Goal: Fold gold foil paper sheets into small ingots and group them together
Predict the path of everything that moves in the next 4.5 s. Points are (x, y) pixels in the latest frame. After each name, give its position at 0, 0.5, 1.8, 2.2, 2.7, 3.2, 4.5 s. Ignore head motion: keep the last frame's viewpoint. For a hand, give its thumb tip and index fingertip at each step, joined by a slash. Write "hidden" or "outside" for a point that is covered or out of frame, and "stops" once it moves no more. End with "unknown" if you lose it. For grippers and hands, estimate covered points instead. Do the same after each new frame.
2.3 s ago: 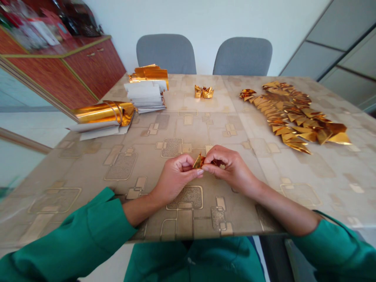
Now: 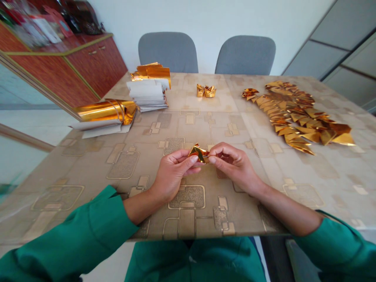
left hand: (201, 157)/(199, 154) (204, 161)/(206, 157) (205, 163)/(206, 157) (202, 158)/(197, 155) stops

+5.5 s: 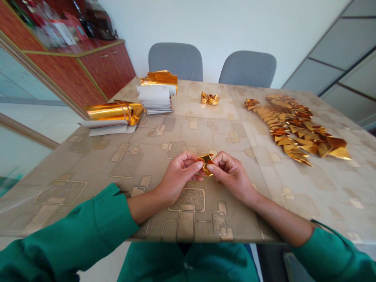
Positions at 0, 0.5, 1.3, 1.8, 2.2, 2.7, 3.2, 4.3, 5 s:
small gold foil ingot: (206, 164) (208, 164) (206, 164) (205, 168) (208, 157) (209, 164) (212, 174) (209, 175) (205, 176)
left hand: (206, 163)/(198, 163) (205, 163)/(197, 162) (205, 164)/(197, 167) (204, 162)/(200, 167) (205, 162)/(201, 164) (206, 164)/(202, 165) (210, 173)/(208, 173) (205, 171)/(207, 167) (210, 173)/(205, 166)
right hand: (210, 165)/(217, 171) (205, 172)/(212, 175) (213, 160)/(216, 168) (211, 164)/(217, 172) (216, 159)/(218, 163) (225, 159)/(213, 171) (214, 168)/(217, 176) (213, 170)/(212, 173) (211, 171)/(214, 178)

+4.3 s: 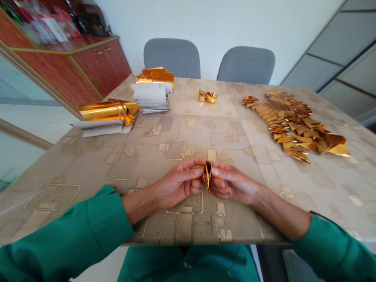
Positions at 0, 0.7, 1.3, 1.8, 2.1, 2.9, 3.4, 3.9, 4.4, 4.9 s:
small gold foil ingot: (207, 175) (203, 176) (204, 176) (204, 174) (203, 177) (208, 172) (209, 170) (211, 170) (208, 161) (209, 166)
left hand: (203, 172)/(206, 167) (208, 174)/(204, 166) (206, 170)/(206, 165) (203, 169)/(206, 165) (206, 170)/(204, 167) (203, 174)/(208, 162) (205, 172)/(203, 162) (205, 173)/(201, 162) (205, 173)/(193, 169) (200, 170)/(197, 170)
right hand: (212, 170)/(210, 173) (209, 172)/(213, 179) (210, 170)/(220, 181) (210, 169)/(218, 178) (209, 171)/(218, 182) (213, 166)/(218, 174) (211, 167)/(214, 173) (216, 162)/(215, 173) (213, 163)/(208, 167) (217, 165)/(216, 169)

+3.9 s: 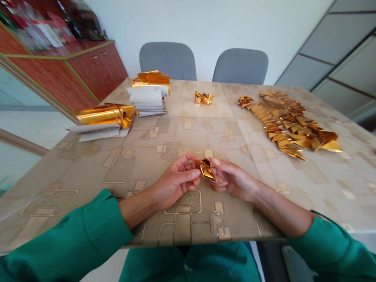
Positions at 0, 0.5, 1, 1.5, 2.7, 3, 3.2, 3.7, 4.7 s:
small gold foil ingot: (207, 170) (204, 161) (205, 166) (197, 180) (193, 157) (201, 139) (207, 120) (199, 101) (198, 101)
left hand: (201, 173)/(198, 162) (201, 172)/(190, 169) (196, 170)/(193, 171) (204, 173)/(198, 170) (192, 155)/(188, 151) (191, 156)/(187, 149) (193, 162)/(192, 155) (191, 164)/(193, 157) (191, 164)/(193, 159)
right hand: (211, 162)/(211, 173) (209, 163)/(205, 167) (213, 165)/(212, 169) (206, 173)/(210, 177) (191, 168)/(193, 153) (202, 145)/(200, 139) (208, 125)/(205, 120) (201, 105)/(197, 102) (202, 100)/(202, 101)

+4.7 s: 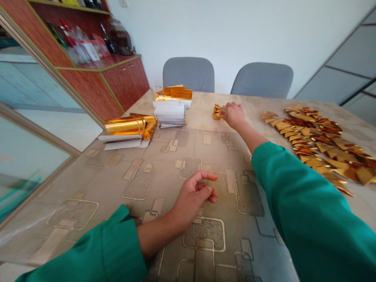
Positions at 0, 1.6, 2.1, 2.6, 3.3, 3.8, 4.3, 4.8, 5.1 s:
gold foil sheet with white back: hidden hidden hidden (149, 143) (237, 189) (235, 200) (232, 193) (231, 188) (226, 187)
right hand: (223, 114)/(221, 115) (245, 171)/(246, 176) (245, 172)/(245, 177) (247, 176)/(244, 173) (244, 183)/(242, 163) (244, 192)/(238, 167) (252, 237)/(237, 205) (242, 184)/(249, 192) (239, 183)/(246, 188)

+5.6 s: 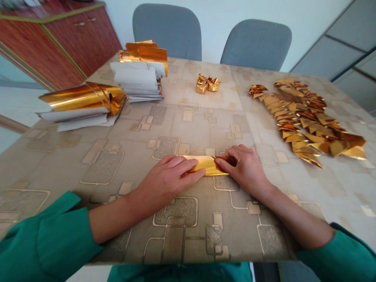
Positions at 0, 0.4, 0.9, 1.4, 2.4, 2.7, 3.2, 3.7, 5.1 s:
gold foil sheet with white back: (203, 165) (204, 166) (204, 166) (209, 166) (208, 166) (210, 165) (204, 164) (208, 163) (211, 167)
left hand: (189, 178)/(203, 171) (188, 179)/(207, 175) (189, 179)/(209, 175) (188, 179)/(206, 176) (174, 185)/(184, 178) (182, 181)/(183, 177) (186, 168)/(185, 171) (193, 176)/(196, 169) (192, 171)/(188, 173)
right hand: (218, 159)/(225, 166) (218, 159)/(226, 164) (218, 170)/(211, 168) (225, 190)/(219, 178) (231, 189)/(224, 177) (235, 181)/(236, 181) (215, 176)/(215, 170) (230, 165)/(225, 170) (211, 171)/(215, 178)

